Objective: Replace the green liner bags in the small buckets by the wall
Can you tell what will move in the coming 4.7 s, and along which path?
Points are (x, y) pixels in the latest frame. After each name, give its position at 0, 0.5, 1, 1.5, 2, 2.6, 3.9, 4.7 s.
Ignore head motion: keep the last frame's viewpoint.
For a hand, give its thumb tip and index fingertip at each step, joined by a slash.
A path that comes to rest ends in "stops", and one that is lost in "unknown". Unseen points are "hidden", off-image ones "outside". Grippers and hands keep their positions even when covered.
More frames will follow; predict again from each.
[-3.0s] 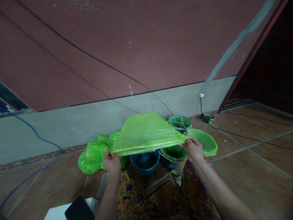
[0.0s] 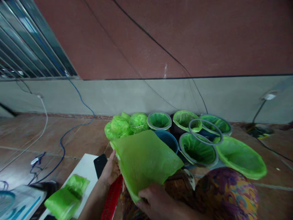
green plastic liner bag: (144, 160) (140, 177) (124, 182) (133, 170) (145, 143) (148, 144) hidden (146, 171)
left hand: (119, 150)/(125, 156) (121, 176)/(120, 172) (103, 188)/(100, 185) (102, 166)/(99, 158) (107, 145)/(105, 136) (102, 145)/(101, 144) unknown
right hand: (138, 205)/(144, 210) (148, 147)/(150, 141) unknown

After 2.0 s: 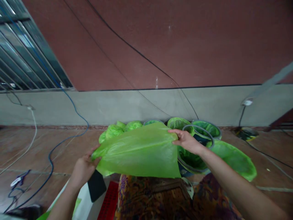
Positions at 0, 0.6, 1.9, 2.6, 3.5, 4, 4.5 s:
green plastic liner bag: (140, 152) (143, 153) hidden (142, 183) (147, 175) (147, 178) (149, 176)
left hand: (101, 156)/(99, 147) (96, 156)/(95, 156) unknown
right hand: (172, 143)/(166, 133) (178, 138)/(176, 138) unknown

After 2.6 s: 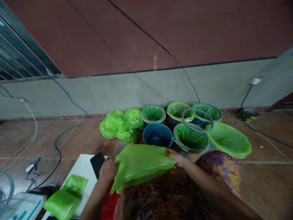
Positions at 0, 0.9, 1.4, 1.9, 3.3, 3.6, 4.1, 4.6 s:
green plastic liner bag: (142, 164) (147, 157) (147, 159) (149, 157) (152, 132) (156, 139) (159, 139) (160, 137)
left hand: (119, 159)/(115, 159) (135, 159)/(132, 150) unknown
right hand: (164, 159)/(160, 153) (166, 149)/(165, 150) (167, 152)/(166, 151) (174, 149)/(174, 146) (172, 145)/(169, 143) (169, 137)/(165, 136) (162, 135)/(162, 136) (163, 141)/(163, 139)

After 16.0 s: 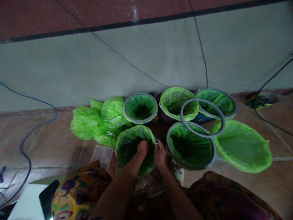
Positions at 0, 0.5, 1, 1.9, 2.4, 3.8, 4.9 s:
green plastic liner bag: (136, 150) (136, 150) (138, 151) (138, 151) (138, 152) (137, 157) (135, 155)
small blue bucket: (137, 151) (137, 152) (137, 152) (138, 153) (138, 153) (137, 158) (135, 156)
left hand: (149, 144)/(149, 145) (147, 131)/(144, 126) (140, 138)/(140, 132) (134, 137)/(135, 140) (131, 133)/(131, 131) (130, 138)/(131, 133) (129, 134)/(129, 128)
right hand: (158, 144)/(157, 139) (159, 142)/(157, 143) (160, 148)/(159, 144) (145, 132)/(144, 128) (142, 132)/(141, 131) (148, 137)/(147, 135) (146, 133)/(147, 134)

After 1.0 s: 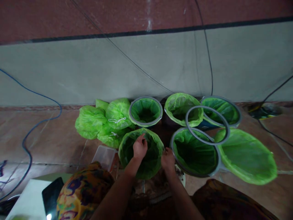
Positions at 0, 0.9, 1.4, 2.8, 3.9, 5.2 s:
green plastic liner bag: (141, 153) (142, 154) (141, 155) (140, 159) (138, 157) (139, 155)
small blue bucket: (141, 155) (142, 155) (142, 156) (140, 161) (138, 158) (139, 157)
grey plastic bucket ring: (207, 125) (207, 125) (207, 125) (207, 125) (207, 125) (172, 120)
left hand: (144, 140)/(143, 134) (138, 139)/(138, 142) (134, 135)/(135, 133) (134, 140)/(135, 135) (133, 136)/(133, 130) (118, 123)/(122, 126)
right hand: (164, 152)/(162, 148) (149, 134)/(147, 131) (146, 134)/(145, 134) (151, 140)/(151, 138) (150, 136)/(150, 137) (177, 140)/(175, 141)

